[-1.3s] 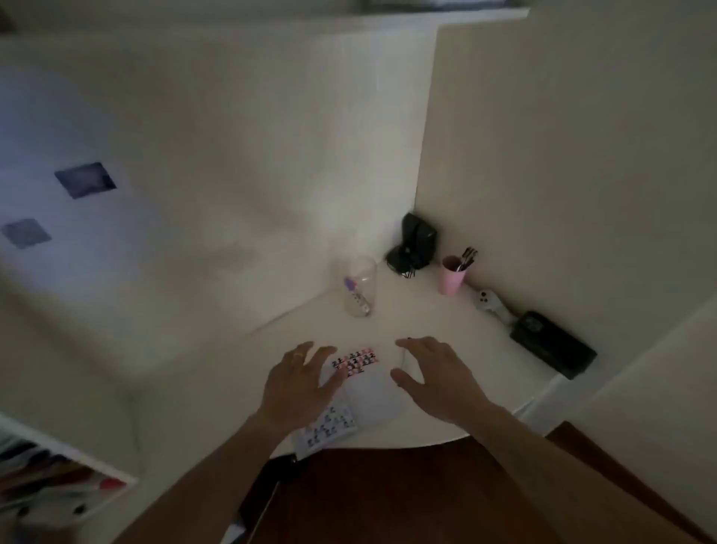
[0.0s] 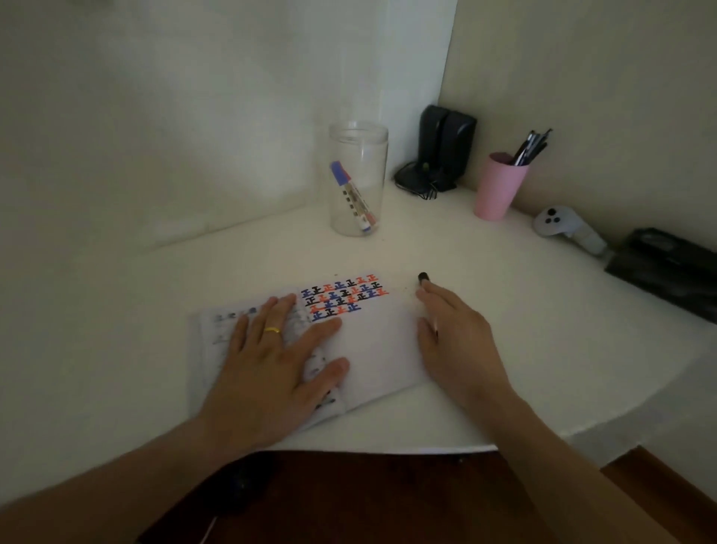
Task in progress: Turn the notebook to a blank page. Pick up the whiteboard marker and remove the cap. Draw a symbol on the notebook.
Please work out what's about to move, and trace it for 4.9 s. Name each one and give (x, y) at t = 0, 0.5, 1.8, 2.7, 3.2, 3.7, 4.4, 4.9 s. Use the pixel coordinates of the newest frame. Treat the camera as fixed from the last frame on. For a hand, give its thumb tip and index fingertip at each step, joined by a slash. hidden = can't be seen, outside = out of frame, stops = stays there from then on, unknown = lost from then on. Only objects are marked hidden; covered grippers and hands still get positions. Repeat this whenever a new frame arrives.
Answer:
black whiteboard marker: (430, 307) (431, 308) (389, 243) (405, 268) (407, 267) (408, 267) (408, 266) (401, 212)
black marker cap: (423, 278) (408, 291) hidden (320, 288) (319, 287) (320, 287) (320, 287) (311, 261)
left hand: (344, 363)/(334, 317) (347, 368)/(344, 335) (356, 262)/(338, 288) (331, 291)/(330, 293) (330, 291)/(330, 292) (330, 291)/(330, 293) (331, 291)/(330, 291) (318, 264)/(328, 257)
right hand: (426, 325)/(422, 297) (422, 313)/(418, 302) (365, 237)/(354, 257) (372, 287)/(374, 288) (373, 288)/(375, 290) (374, 287)/(376, 289) (375, 288)/(378, 291) (368, 216)/(367, 216)

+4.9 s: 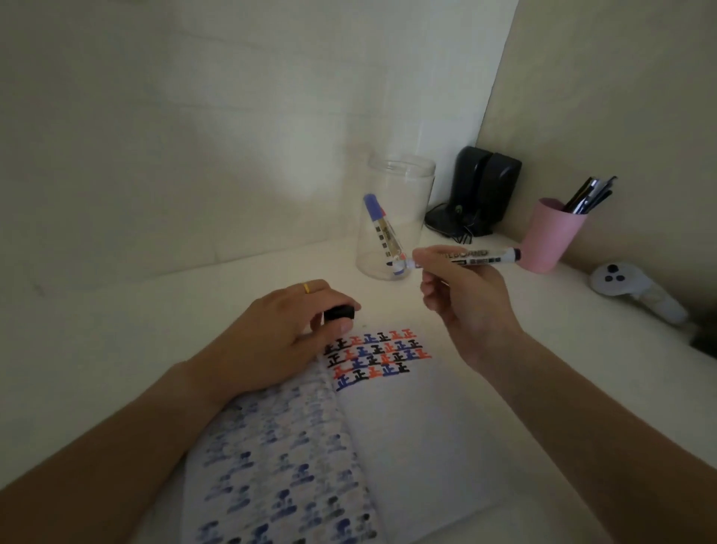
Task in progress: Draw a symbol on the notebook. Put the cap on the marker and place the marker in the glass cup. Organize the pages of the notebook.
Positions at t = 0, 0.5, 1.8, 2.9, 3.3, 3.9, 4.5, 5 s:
black whiteboard marker: (459, 259) (427, 285) (375, 317) (400, 303) (376, 294) (420, 160) (393, 234) (393, 234)
black marker cap: (339, 313) (336, 294) (340, 291) (433, 256) (425, 280) (436, 127) (381, 201) (381, 201)
left hand: (350, 318)/(361, 308) (338, 299)/(347, 273) (336, 295)/(346, 282) (360, 308)/(368, 292) (350, 306)/(345, 295) (316, 270)/(322, 259) (338, 295)/(339, 271) (340, 358)/(346, 344)
right hand: (415, 262)/(413, 261) (423, 285)/(416, 278) (380, 317)/(360, 309) (423, 273)/(402, 272) (412, 289)/(421, 270) (435, 134)/(441, 112) (413, 235)/(420, 215) (424, 369)/(415, 356)

